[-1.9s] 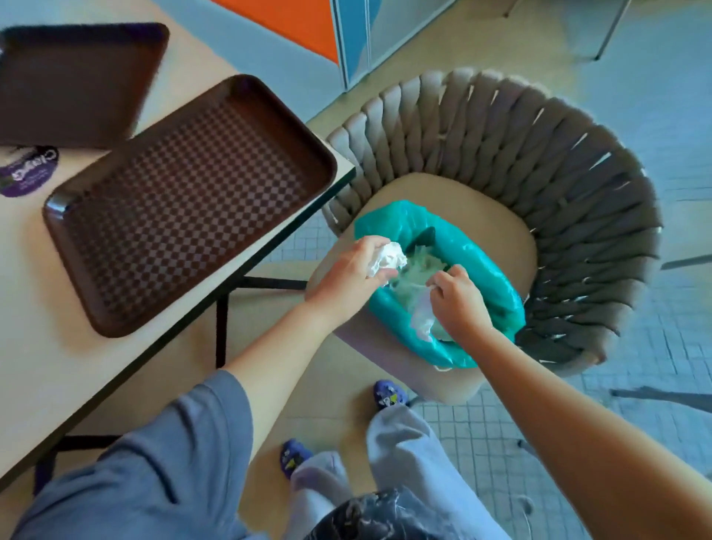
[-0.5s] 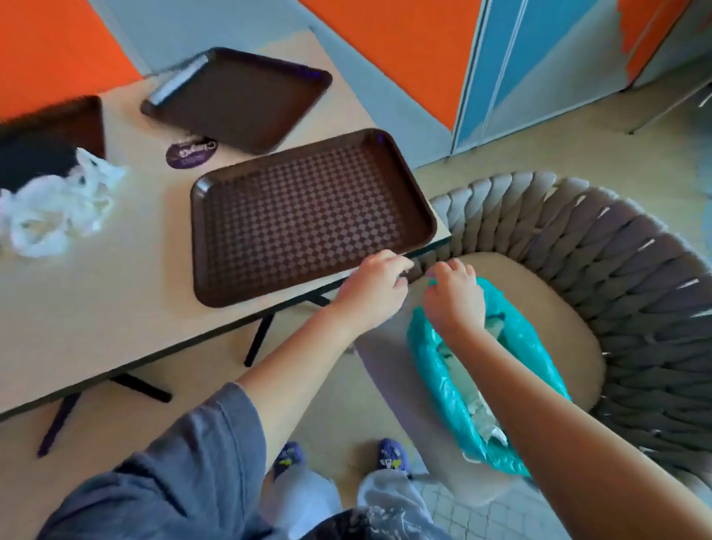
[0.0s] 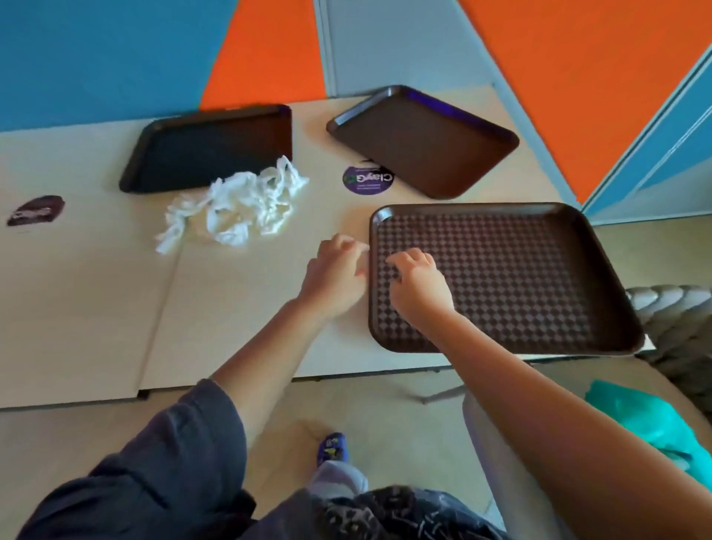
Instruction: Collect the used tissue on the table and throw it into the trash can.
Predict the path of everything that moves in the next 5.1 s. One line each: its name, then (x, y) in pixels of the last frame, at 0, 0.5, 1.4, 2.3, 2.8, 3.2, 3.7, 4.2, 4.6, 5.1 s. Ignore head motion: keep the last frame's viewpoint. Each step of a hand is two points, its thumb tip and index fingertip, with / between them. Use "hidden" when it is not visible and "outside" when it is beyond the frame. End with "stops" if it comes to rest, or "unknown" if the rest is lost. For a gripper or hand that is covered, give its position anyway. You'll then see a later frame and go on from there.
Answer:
twisted white tissue: hidden hidden (247, 212) (280, 269) (304, 278) (339, 274) (525, 322) (689, 464) (679, 476) hidden
small white tissue strip: hidden hidden (275, 214) (310, 246) (345, 262) (412, 269) (570, 354) hidden hidden hidden
left hand: (363, 264)/(366, 245) (237, 240)/(240, 218) (251, 233)/(259, 211) (280, 286)/(278, 266) (281, 265)/(295, 260) (319, 267)/(331, 263) (524, 326)/(516, 306) (701, 434)/(693, 434) (678, 472)/(675, 466) (634, 489)/(632, 492)
right hand: (402, 278)/(390, 256) (301, 236)/(298, 216) (286, 228)/(284, 225) (330, 244)/(330, 251) (376, 267)/(366, 264) (430, 279)/(423, 251) (583, 367)/(583, 339) outside/(710, 500) outside outside/(683, 536)

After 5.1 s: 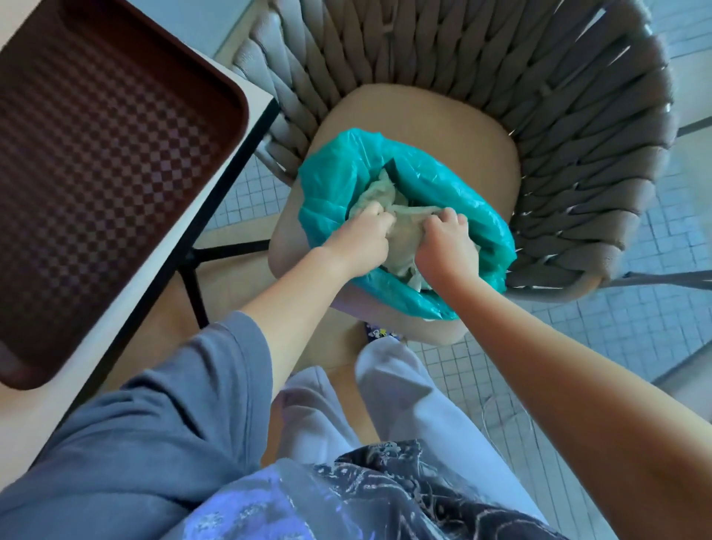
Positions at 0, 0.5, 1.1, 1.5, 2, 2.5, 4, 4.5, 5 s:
crumpled white tissue strip: outside outside outside outside outside outside (406, 184) (413, 258) (392, 284)
left hand: (377, 236)/(382, 237) (177, 240)/(176, 211) outside outside outside outside (403, 213)/(397, 205) (408, 269)/(396, 254) (339, 243)/(342, 185)
right hand: (435, 240)/(431, 230) (247, 207)/(240, 192) outside outside outside outside (440, 232)/(445, 223) (452, 240)/(436, 220) (391, 211)/(373, 194)

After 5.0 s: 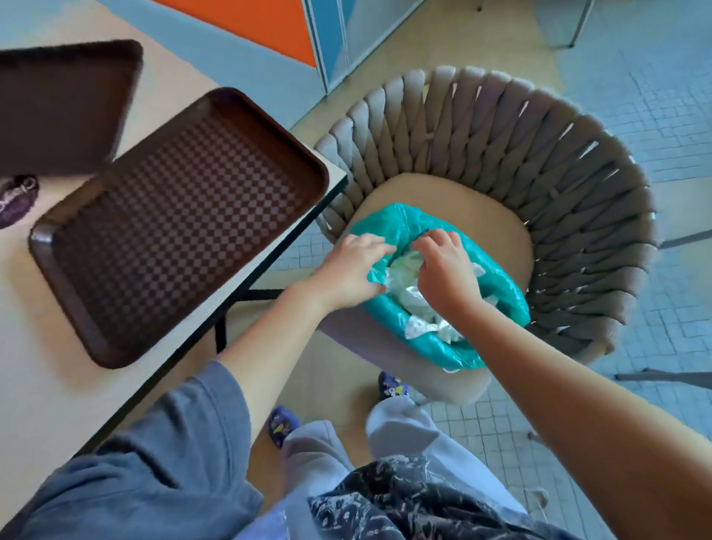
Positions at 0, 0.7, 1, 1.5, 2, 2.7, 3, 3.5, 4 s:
long twisted white tissue: outside outside outside outside outside outside outside (62, 297) (160, 265)
left hand: (386, 285)/(394, 242) (17, 328)/(7, 305) outside outside outside outside outside (30, 337)/(14, 317) (153, 277)/(143, 239)
right hand: (431, 265)/(416, 252) (53, 302)/(22, 281) outside outside outside outside outside (109, 272)/(98, 278) (200, 249)/(183, 252)

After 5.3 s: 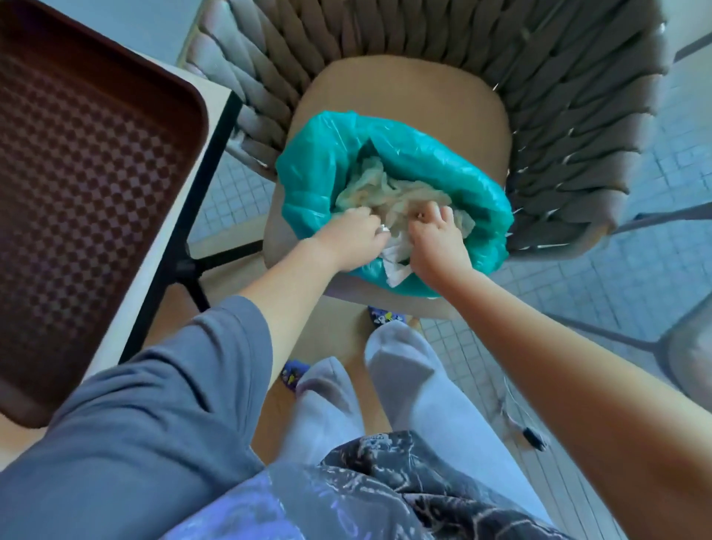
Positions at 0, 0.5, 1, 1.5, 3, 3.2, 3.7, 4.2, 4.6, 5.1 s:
long twisted white tissue: (396, 254) (378, 236) hidden hidden hidden hidden hidden hidden hidden hidden
left hand: (381, 232)/(371, 238) (326, 199)/(351, 177) (108, 255)/(115, 231) outside outside outside outside outside outside outside
right hand: (421, 239)/(415, 228) (397, 185)/(399, 189) (149, 215)/(161, 204) outside outside outside outside outside outside outside

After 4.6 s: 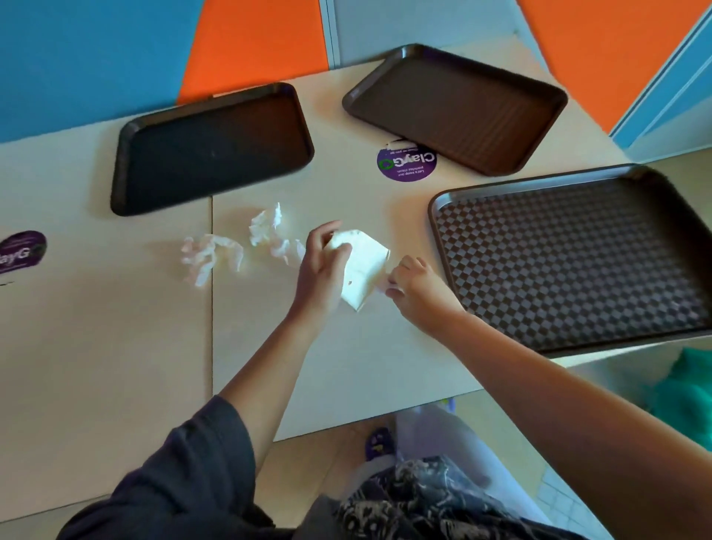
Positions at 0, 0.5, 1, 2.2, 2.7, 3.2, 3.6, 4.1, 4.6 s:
crumpled white tissue: (389, 284) (465, 276) outside hidden hidden hidden hidden hidden hidden
folded white paper napkin: (358, 266) (430, 258) outside outside hidden hidden hidden hidden hidden
ragged white tissue: (274, 234) (274, 234) (274, 234) (274, 234) (274, 234) (274, 234) (274, 234) (294, 246) (331, 275)
small crumpled white tissue: (198, 251) (198, 251) (198, 251) (198, 251) (198, 251) (198, 251) (198, 251) (198, 251) (266, 254)
small curled white tissue: (204, 266) (204, 266) (204, 266) (204, 266) (204, 266) (204, 266) (204, 266) (218, 250) (209, 252)
left hand: (348, 245)/(343, 223) (424, 255)/(415, 220) outside outside (671, 343)/(654, 332) (385, 273)/(379, 250) (279, 283)/(272, 262) (250, 280)/(244, 254) (295, 285)/(291, 294)
right hand: (390, 288)/(393, 284) (478, 281)/(478, 275) outside outside (708, 341)/(682, 319) (435, 266)/(420, 241) (323, 275)/(307, 252) (311, 286)/(301, 261) (336, 295)/(321, 286)

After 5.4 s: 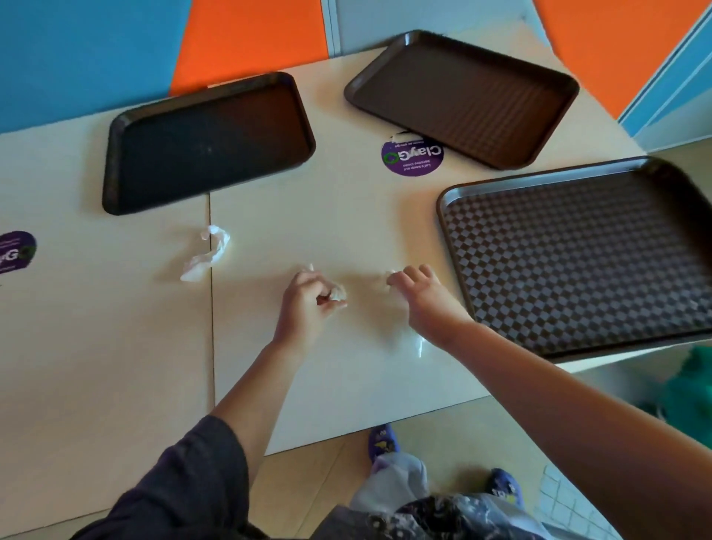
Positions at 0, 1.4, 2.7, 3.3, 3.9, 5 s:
ragged white tissue: (403, 295) outside hidden hidden hidden hidden
small crumpled white tissue: (332, 293) outside hidden hidden hidden hidden
small curled white tissue: (208, 254) (208, 254) (208, 254) (208, 254) (218, 244) (516, 290)
left hand: (340, 306)/(332, 304) outside (679, 313)/(669, 282) (317, 264)/(306, 240) (229, 275)/(226, 282) (489, 269)/(510, 267)
right hand: (423, 302)/(391, 283) outside outside/(704, 281) (387, 260)/(381, 232) (314, 247)/(309, 221) (536, 287)/(525, 274)

